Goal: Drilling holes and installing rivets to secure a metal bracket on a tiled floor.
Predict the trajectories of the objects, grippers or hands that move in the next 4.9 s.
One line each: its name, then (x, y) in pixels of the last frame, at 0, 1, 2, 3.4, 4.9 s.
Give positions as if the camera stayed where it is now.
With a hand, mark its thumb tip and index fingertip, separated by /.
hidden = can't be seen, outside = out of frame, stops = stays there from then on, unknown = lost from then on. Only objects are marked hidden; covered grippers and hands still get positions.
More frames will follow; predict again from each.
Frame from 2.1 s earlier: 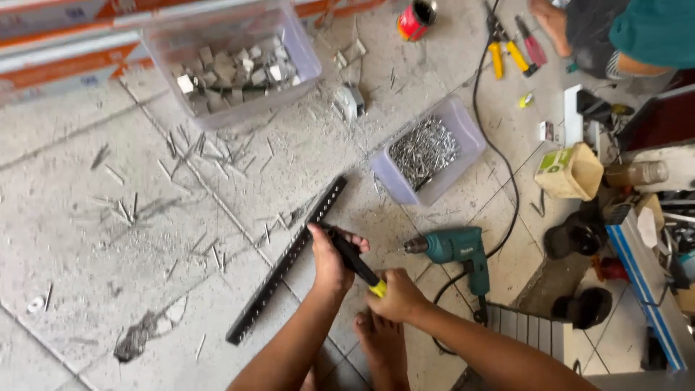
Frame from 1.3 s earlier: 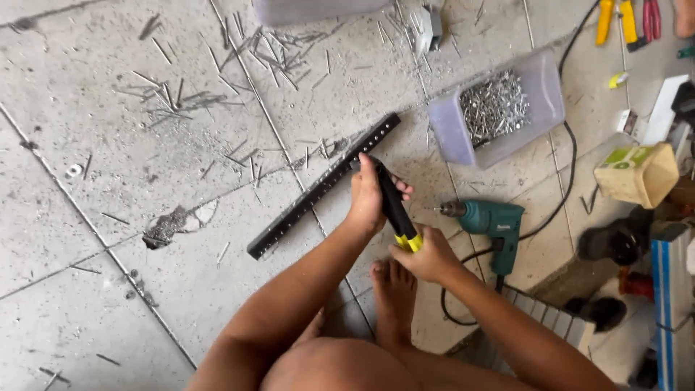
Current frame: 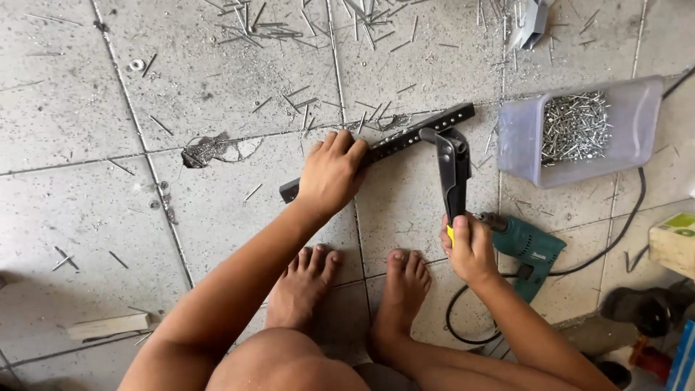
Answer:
hand rivet gun with yellow grips: (454, 190) (456, 189) (442, 187) (443, 183) (320, 234)
black perforated metal bar: (378, 151) (375, 150) (375, 150) (398, 140) (398, 140)
left hand: (366, 167)/(360, 152) (363, 167)/(358, 151) (363, 168)/(358, 153) (460, 86)/(474, 111) (386, 256)/(382, 237)
right hand: (462, 214)/(442, 232) (463, 214)/(449, 236) (453, 210)/(445, 235) (456, 245)/(417, 211) (545, 138)/(545, 131)

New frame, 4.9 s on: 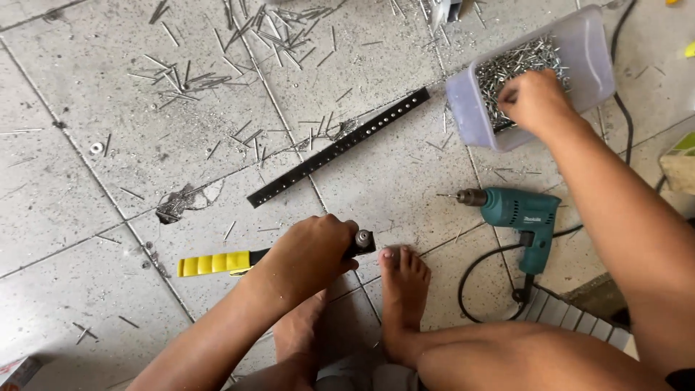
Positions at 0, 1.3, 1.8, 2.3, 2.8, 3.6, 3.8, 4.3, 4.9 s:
hand rivet gun with yellow grips: (277, 256) (294, 247) (442, 181) (424, 204) (419, 191) (423, 197) (403, 195) stops
silver blind rivet: hidden (374, 232) (445, 158) (382, 150) hidden hidden hidden hidden hidden
left hand: (347, 264)/(339, 246) (356, 272)/(354, 255) (449, 198)/(434, 176) (445, 172)/(439, 181) (412, 144)/(419, 160) (410, 158)/(415, 176) (391, 142)/(411, 169) (390, 145)/(412, 172) (382, 140)/(405, 169)
right hand: (503, 108)/(502, 101) (373, 222)/(367, 234) (391, 272)/(387, 236) (410, 254)/(403, 242) (416, 235)/(439, 235) (460, 264)/(484, 272) (391, 250)/(409, 250) (442, 267)/(461, 267) (413, 260)/(431, 262)

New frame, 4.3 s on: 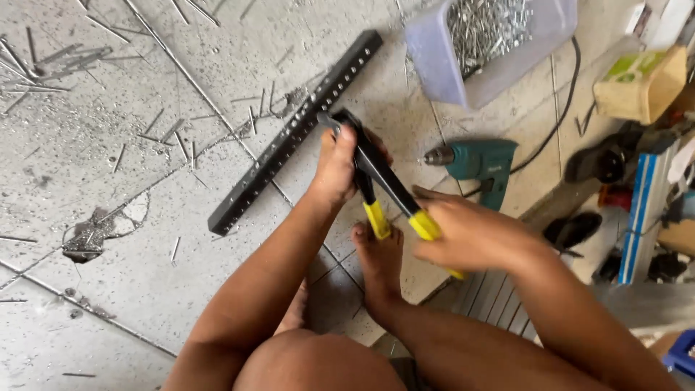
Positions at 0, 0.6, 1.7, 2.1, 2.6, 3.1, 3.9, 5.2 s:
hand rivet gun with yellow grips: (377, 176) (372, 175) (362, 161) (415, 174) (348, 249) (364, 257) (375, 259) (387, 181)
silver blind rivet: hidden hidden hidden hidden hidden (503, 37) (386, 183) hidden
left hand: (346, 123)/(373, 148) (336, 119)/(365, 146) (339, 101)/(364, 134) (423, 203)/(412, 160) (346, 273)/(340, 250) (357, 277)/(353, 257) (398, 280)/(373, 250) (374, 135)/(379, 159)
right hand: (422, 251)/(438, 244) (393, 251)/(408, 245) (354, 205)/(373, 210) (475, 271)/(481, 265) (460, 55)/(458, 44) (485, 51)/(490, 44) (404, 243)/(372, 177) (412, 237)/(415, 228)

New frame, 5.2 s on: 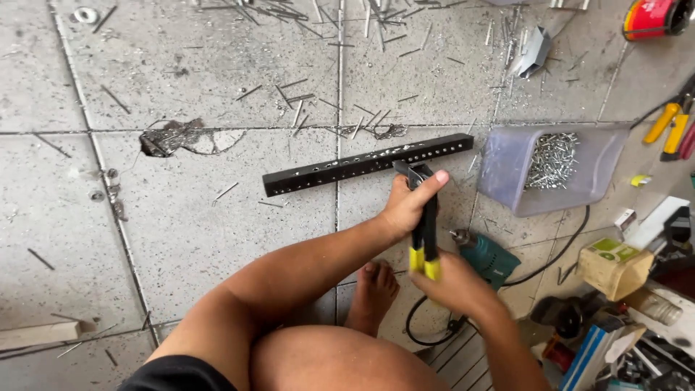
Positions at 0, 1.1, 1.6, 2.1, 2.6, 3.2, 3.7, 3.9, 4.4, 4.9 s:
hand rivet gun with yellow grips: (425, 220) (420, 227) (419, 228) (415, 216) (412, 218) (450, 235) (398, 253) (397, 257) (394, 275) (414, 272)
silver blind rivet: hidden hidden hidden hidden hidden hidden hidden (521, 173) (457, 217) (444, 219)
left hand: (441, 177)/(433, 198) (433, 181)/(417, 194) (422, 175)/(415, 195) (424, 165)/(417, 191) (417, 168)/(413, 194) (447, 263)/(465, 232) (389, 275)/(392, 246) (385, 278)/(396, 248) (385, 289)/(394, 255) (415, 293)/(420, 254)
right hand: (419, 279)/(421, 274) (418, 293)/(428, 284) (429, 300)/(437, 295) (391, 251)/(415, 264) (393, 253)/(408, 269) (513, 276)/(501, 259) (514, 166)/(521, 149) (531, 185)/(523, 173) (454, 229)/(449, 197) (458, 270)/(458, 205)

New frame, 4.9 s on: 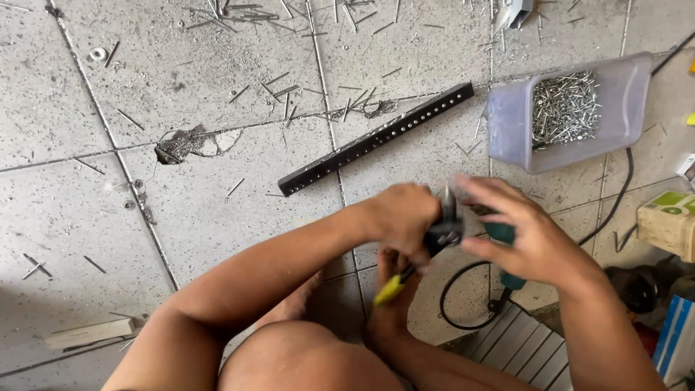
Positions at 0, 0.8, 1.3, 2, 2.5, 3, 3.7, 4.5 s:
hand rivet gun with yellow grips: (424, 248) (423, 191) (425, 192) (425, 194) (421, 187) (416, 180) (421, 213) (364, 221)
black perforated metal bar: (377, 138) (377, 138) (377, 138) (377, 138) (377, 138) (377, 138) (377, 138) (349, 126)
left hand: (426, 268)/(429, 230) (423, 134)/(430, 168) (422, 139)/(420, 167) (416, 135)/(413, 170) (410, 134)/(414, 170) (402, 126)/(416, 159) (417, 258)/(400, 214) (382, 231)/(350, 214)
right hand: (457, 238)/(454, 175) (429, 235)/(448, 235) (414, 233)/(429, 241) (434, 261)/(444, 242) (406, 228)/(424, 240) (403, 221)/(417, 229) (476, 190)/(470, 179) (442, 131)/(435, 112)

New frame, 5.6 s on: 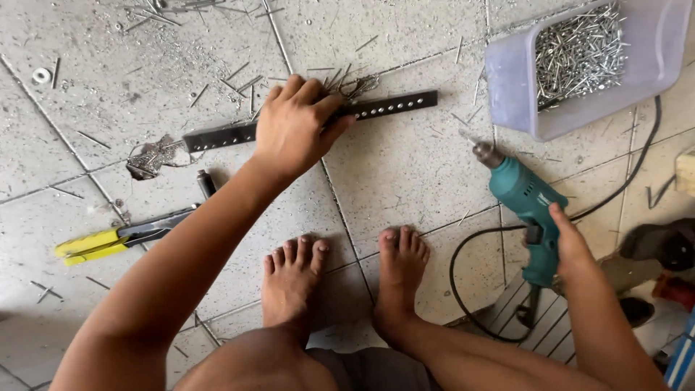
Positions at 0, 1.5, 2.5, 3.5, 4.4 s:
black perforated metal bar: (311, 121) (283, 142) (278, 138) (282, 143) (279, 144)
teal electric drill: (528, 198) (501, 217) (498, 208) (506, 247) (498, 228)
left hand: (350, 115)/(337, 99) (353, 140)/(354, 123) (347, 136)/(347, 130) stops
right hand: (553, 206)/(532, 216) (548, 281)/(548, 192) (538, 257)/(497, 203) (563, 321)/(548, 243) (547, 293)/(534, 221)

